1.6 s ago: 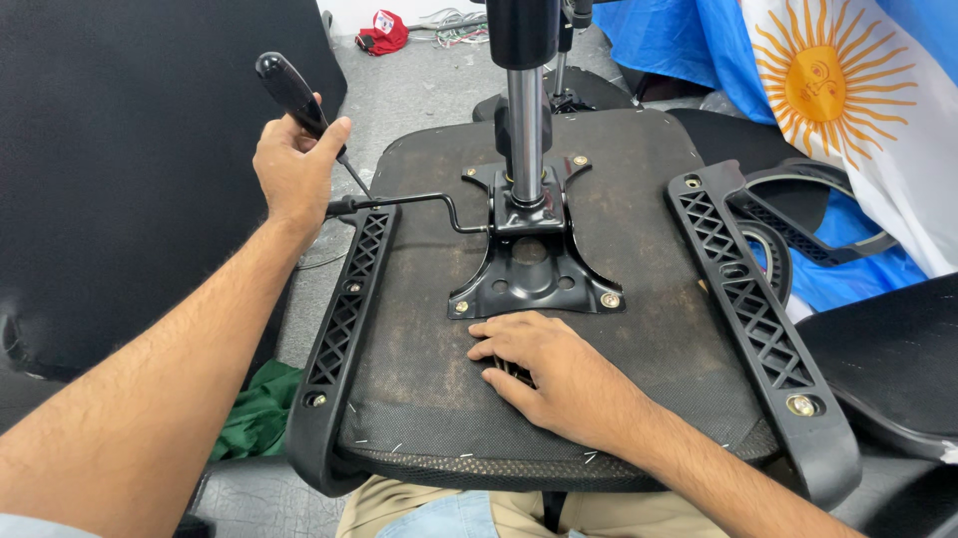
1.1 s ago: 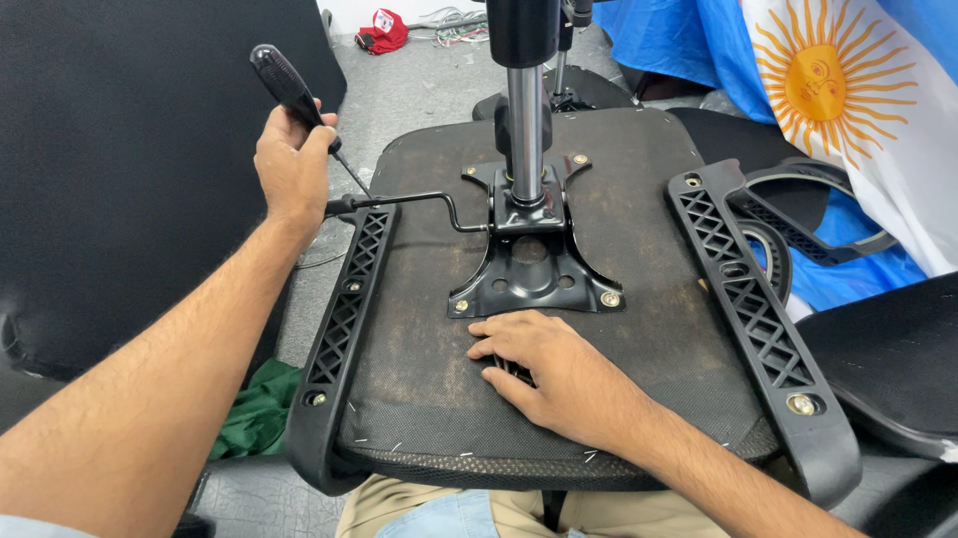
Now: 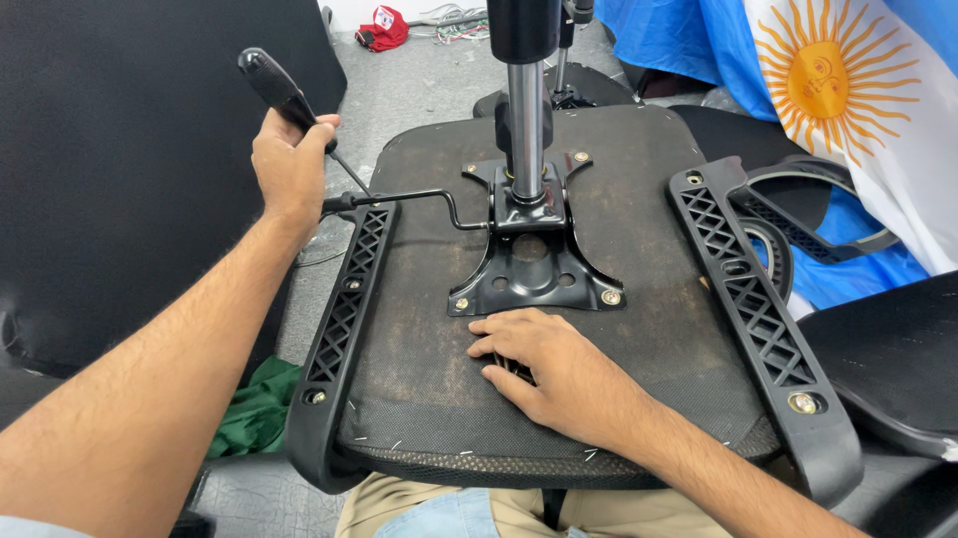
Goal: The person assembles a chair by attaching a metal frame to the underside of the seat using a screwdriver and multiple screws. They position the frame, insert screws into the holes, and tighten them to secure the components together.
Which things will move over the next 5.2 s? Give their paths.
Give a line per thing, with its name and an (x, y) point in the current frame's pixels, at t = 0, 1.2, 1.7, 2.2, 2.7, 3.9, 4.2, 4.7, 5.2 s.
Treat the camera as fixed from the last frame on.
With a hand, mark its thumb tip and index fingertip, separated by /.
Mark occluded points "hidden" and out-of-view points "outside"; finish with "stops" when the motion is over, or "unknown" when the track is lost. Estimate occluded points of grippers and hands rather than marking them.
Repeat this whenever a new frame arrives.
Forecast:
black-handled screwdriver: (304, 118) (324, 111) (328, 112) (324, 114) (311, 120) (319, 104) stops
left hand: (327, 124)/(314, 104) (341, 125)/(329, 108) (348, 126)/(337, 120) (344, 125)/(334, 110) (340, 123)/(313, 112) (334, 119)/(330, 114) (344, 124)/(332, 121) (342, 121)/(335, 111) (348, 128)/(335, 118)
right hand: (487, 376)/(477, 357) (475, 401)/(464, 345) (473, 399)/(465, 350) (473, 396)/(465, 347) stops

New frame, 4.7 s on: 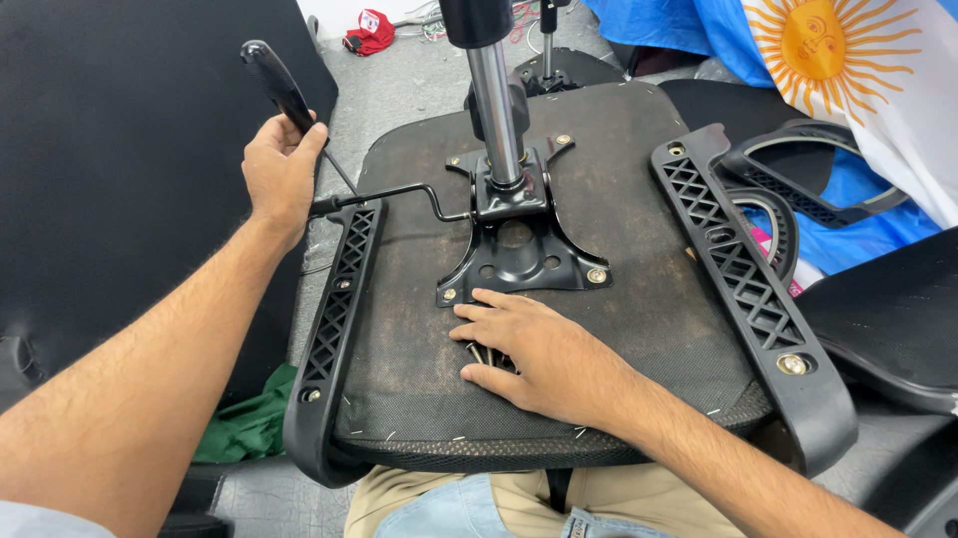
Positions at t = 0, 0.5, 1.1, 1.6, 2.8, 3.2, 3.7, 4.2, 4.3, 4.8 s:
pile of metal screws: (494, 357) (494, 357) (494, 357) (494, 357) (494, 357) (494, 357) (495, 350) (502, 342) (505, 342) (511, 343)
left hand: (322, 127)/(315, 118) (328, 132)/(315, 125) (336, 131)/(326, 126) (333, 131)/(315, 133) (335, 128)/(319, 139) (328, 130)/(318, 129) (327, 121)/(317, 132) (327, 121)/(317, 133) (328, 122)/(316, 133) (326, 124)/(320, 123)
right hand: (468, 377)/(460, 335) (469, 377)/(460, 336) (468, 377)/(461, 335) (468, 377)/(459, 334) (469, 376)/(460, 334) (468, 378)/(461, 335) (476, 369)/(468, 341) (478, 358)/(493, 336) (481, 353)/(502, 340) (483, 352)/(513, 342)

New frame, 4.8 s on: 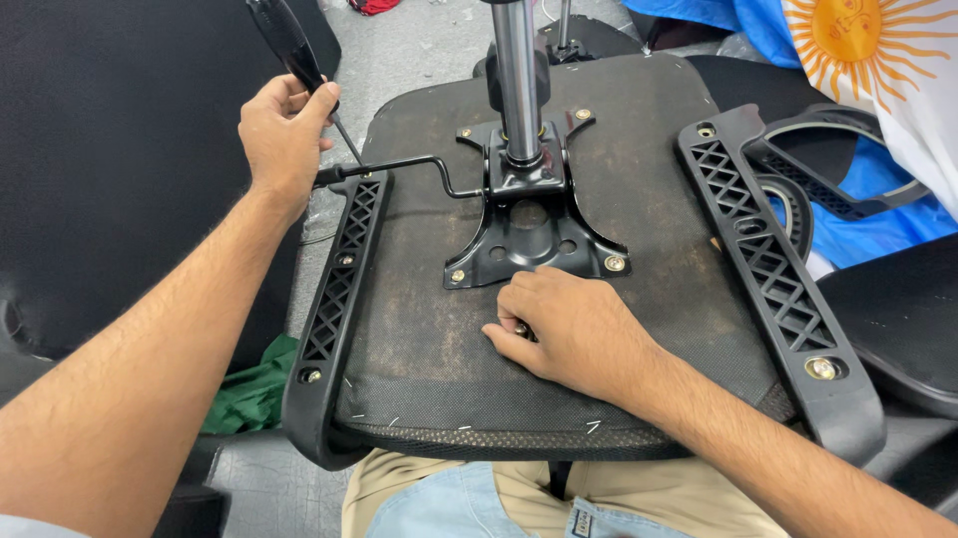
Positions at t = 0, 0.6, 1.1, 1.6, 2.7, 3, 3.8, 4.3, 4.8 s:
black-handled screwdriver: (310, 79) (313, 84) (310, 82) (301, 83) (311, 84) (304, 82) (305, 79) (444, 130) (641, 221)
pile of metal screws: (522, 330) (526, 331) (527, 331) (527, 332) (529, 332) (528, 332) (524, 338) (538, 349) (538, 349)
left hand: (333, 88)/(326, 87) (339, 98)/(326, 96) (331, 104)/(316, 84) (326, 97)/(319, 90) (335, 102)/(323, 83) (329, 97)/(324, 89) (326, 97)/(317, 80) (468, 162)/(469, 137) (583, 377)/(550, 282)
right hand: (493, 338)/(524, 330) (494, 338)/(524, 331) (492, 338)/(523, 331) (493, 338)/(525, 331) (492, 339)/(526, 334) (493, 338)/(526, 334) (495, 358)/(504, 328) (533, 293)/(551, 202) (623, 247)/(626, 276)

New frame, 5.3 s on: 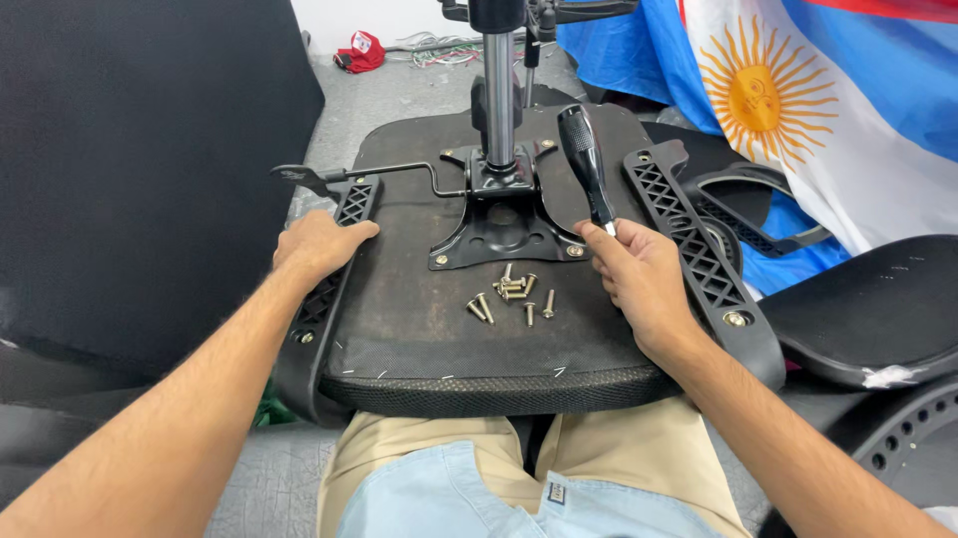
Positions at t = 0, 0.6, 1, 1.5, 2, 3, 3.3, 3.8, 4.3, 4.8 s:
black-handled screwdriver: (597, 202) (632, 201) (575, 161) (295, 200) (261, 218) (270, 227) (261, 228) (271, 233) (285, 227) (320, 200)
left hand: (375, 233)/(331, 239) (337, 262)/(351, 285) (295, 306)/(313, 310) (297, 324)/(312, 313) (311, 323)/(323, 320) (310, 313)/(315, 302) (306, 310)/(316, 298) (301, 298)/(306, 291) (307, 297)/(312, 290) (299, 274)/(310, 257)
right hand: (587, 227)/(592, 252) (606, 218)/(622, 257) (582, 177)/(549, 198) (267, 236)/(271, 221) (251, 238)/(245, 229) (264, 274)/(308, 246) (262, 262)/(244, 237) (272, 272)/(312, 242) (285, 267)/(278, 249) (305, 227)/(325, 210)

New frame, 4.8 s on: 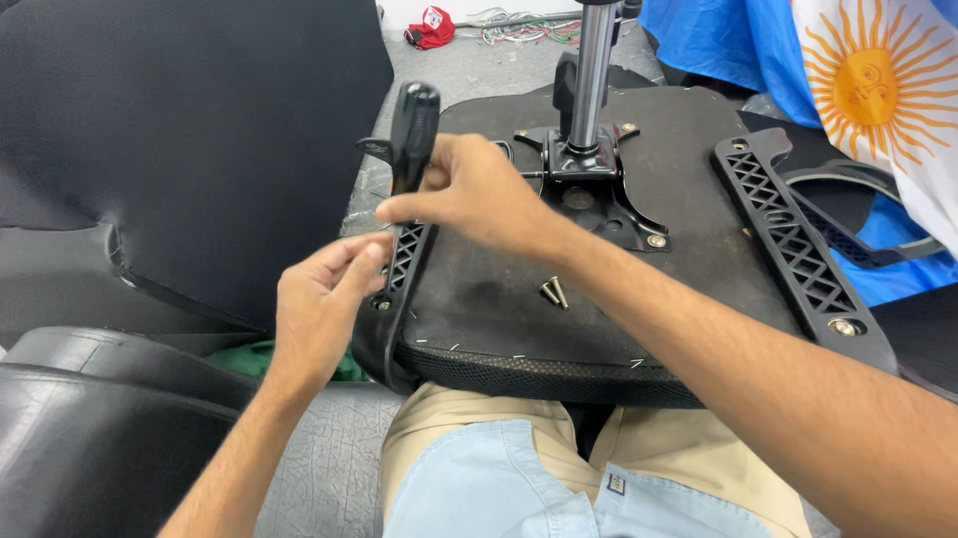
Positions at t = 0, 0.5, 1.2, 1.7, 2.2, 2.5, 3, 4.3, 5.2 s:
black-handled screwdriver: (406, 179) (407, 120) (400, 123) (393, 130) (386, 133) (395, 130) (414, 128) (440, 97) (453, 91)
left hand: (377, 251)/(386, 236) (422, 197)/(424, 187) (417, 201)/(419, 195) (417, 204)/(421, 194) (415, 203)/(425, 201) (417, 204)/(426, 204) (424, 210)/(423, 194) (455, 222)/(428, 196) (457, 222)/(427, 196)
right hand: (391, 205)/(409, 190) (397, 139)/(411, 130) (404, 145)/(398, 135) (394, 160)/(418, 137) (385, 162)/(405, 135) (403, 162)/(387, 150) (413, 153)/(418, 142) (437, 92)/(445, 94) (436, 92)/(452, 96)

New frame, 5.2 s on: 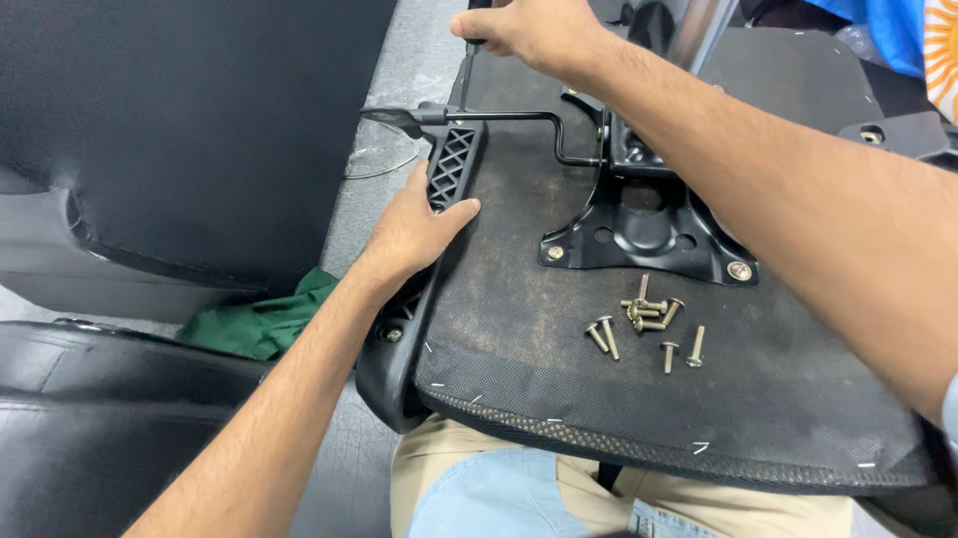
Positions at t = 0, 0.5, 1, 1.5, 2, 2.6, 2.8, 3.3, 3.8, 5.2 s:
black-handled screwdriver: (477, 24) outside outside (957, 295) (937, 317) (925, 290) (929, 311) (933, 336) (772, 327) (773, 357)
black office chair seat with armrests: (644, 235) (644, 235) (644, 235) (646, 234) (643, 251) (647, 259) (649, 272) (669, 294) (671, 321) (671, 321)
metal screw: hidden hidden hidden hidden hidden hidden hidden hidden (605, 308) (622, 348)
left hand: (473, 207)/(437, 165) (476, 213)/(460, 169) (511, 255)/(481, 190) (450, 288)/(412, 240) (455, 293)/(408, 234) (438, 315)/(418, 304) (427, 320)/(400, 300) (619, 369)/(610, 303) (633, 322)/(641, 264) (629, 369)/(616, 345)
right hand: (454, 26)/(475, 30) outside outside (877, 299)/outside (854, 315)/(910, 288) (856, 308)/(906, 302) (869, 327)/(920, 313) (893, 332)/(919, 295) (736, 328)/(761, 288) (728, 349)/(735, 328)

